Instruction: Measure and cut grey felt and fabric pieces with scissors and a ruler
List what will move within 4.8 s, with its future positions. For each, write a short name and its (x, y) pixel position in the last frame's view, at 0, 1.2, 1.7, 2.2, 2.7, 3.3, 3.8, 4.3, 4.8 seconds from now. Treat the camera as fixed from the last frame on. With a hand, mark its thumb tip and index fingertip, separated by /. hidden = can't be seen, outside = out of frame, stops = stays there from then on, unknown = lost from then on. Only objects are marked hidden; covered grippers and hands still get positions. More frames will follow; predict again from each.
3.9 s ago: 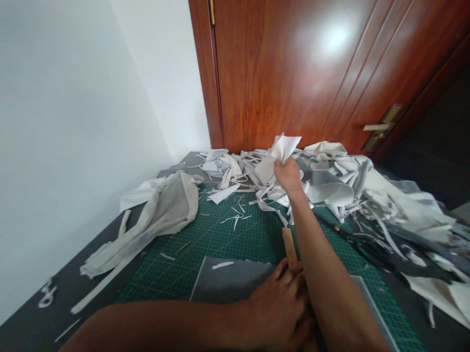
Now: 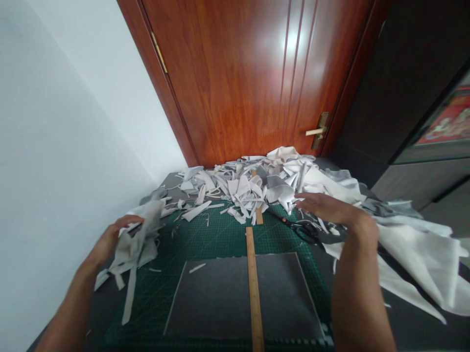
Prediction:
grey rectangular felt piece: (242, 296) (242, 296) (242, 296) (241, 292) (186, 219) (231, 242) (224, 233) (204, 259) (183, 285)
long wooden ruler: (254, 291) (254, 291) (254, 291) (254, 291) (254, 291) (254, 291) (254, 291) (254, 291) (260, 276)
large beige cloth: (138, 240) (159, 247) stops
right hand: (296, 202)/(290, 199) (270, 216)/(271, 212) (283, 218)/(285, 213) (286, 219)/(289, 218) (292, 220)/(292, 219) (290, 219)/(291, 218) (299, 211)/(295, 211) (308, 240)/(300, 232) (259, 281)/(254, 261)

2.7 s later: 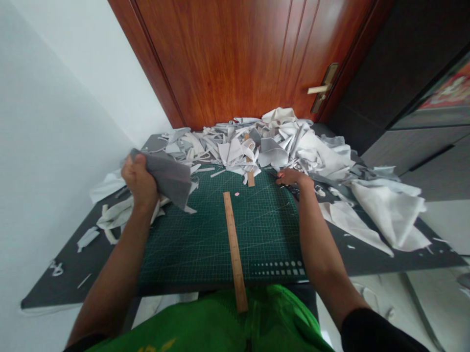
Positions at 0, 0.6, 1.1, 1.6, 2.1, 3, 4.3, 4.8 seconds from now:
grey rectangular felt piece: (166, 178) (217, 201) (210, 193) (189, 217) (170, 241) (199, 244) (223, 237) (224, 238)
long wooden ruler: (234, 248) (234, 248) (234, 248) (234, 248) (244, 226) (294, 218) (260, 234) (240, 238)
left hand: (137, 156)/(143, 163) (238, 216)/(234, 219) (208, 197)/(203, 194) unknown
right hand: (279, 184)/(279, 184) (277, 183)/(278, 183) (286, 175)/(283, 176) (292, 200)/(285, 194) (244, 235)/(240, 220) (292, 222)/(289, 210) (253, 215)/(252, 200) (238, 227)/(236, 216)

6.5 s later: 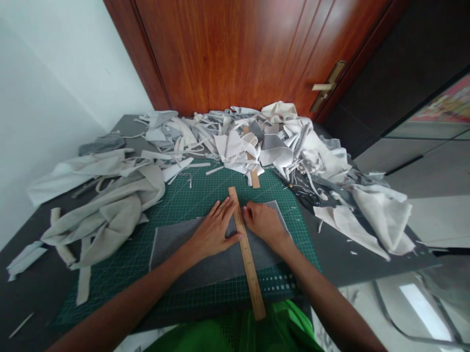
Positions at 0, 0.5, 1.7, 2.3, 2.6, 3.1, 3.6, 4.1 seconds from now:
small pink tailor's chalk: (245, 208) hidden hidden hidden hidden hidden (253, 254) hidden
right hand: (246, 209)/(248, 214) (242, 207)/(244, 213) (246, 233)/(249, 239) (255, 258)/(256, 268) (258, 268)/(258, 279) (253, 257)/(254, 265) (252, 255)/(254, 261) (246, 232)/(247, 239)

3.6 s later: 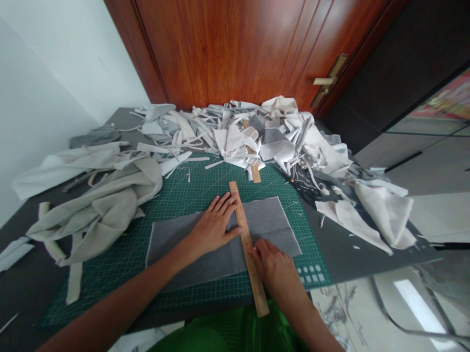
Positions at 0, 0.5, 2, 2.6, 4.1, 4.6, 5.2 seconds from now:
small pink tailor's chalk: (254, 249) hidden hidden hidden hidden hidden (283, 188)
right hand: (253, 251)/(255, 256) (247, 226)/(248, 234) (256, 233)/(258, 242) (243, 201)/(246, 207) (248, 213)/(251, 222) (251, 201)/(253, 209) (312, 191)/(308, 189)

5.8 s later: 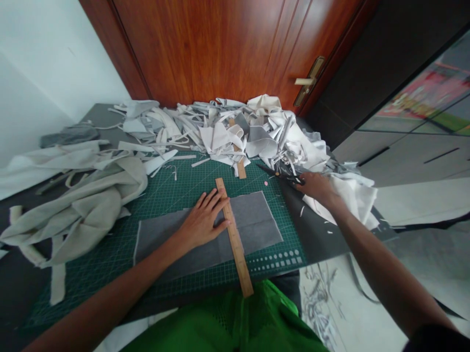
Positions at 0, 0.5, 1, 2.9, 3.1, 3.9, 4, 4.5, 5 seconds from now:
long wooden ruler: (234, 235) (234, 236) (215, 239) stops
black tailor scissors: (282, 175) (343, 192) (298, 300) (257, 283) (257, 282) (257, 281) stops
left hand: (229, 221)/(230, 201) (228, 229)/(237, 225) (222, 220)/(227, 217) (221, 220)/(232, 208) stops
right hand: (297, 185)/(299, 181) (328, 207)/(328, 214) (317, 344)/outside (259, 308)/(256, 320) (259, 309)/(256, 323) unknown

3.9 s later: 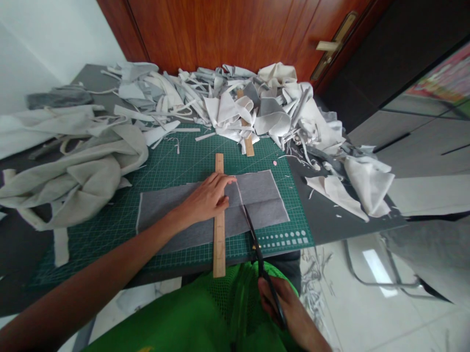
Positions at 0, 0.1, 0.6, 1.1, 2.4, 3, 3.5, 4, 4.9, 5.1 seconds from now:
black tailor scissors: (260, 256) (259, 256) (258, 254) (259, 253) (259, 239) (256, 236) (255, 236) (254, 231) (252, 223) (251, 221)
left hand: (224, 196)/(237, 183) (224, 196)/(237, 184) (225, 196)/(237, 183) (225, 196)/(237, 184) (236, 228)/(236, 232) (236, 228)/(237, 232) (235, 230)/(236, 234) (235, 233)/(236, 236) (238, 238)/(235, 240) (238, 239)/(235, 242)

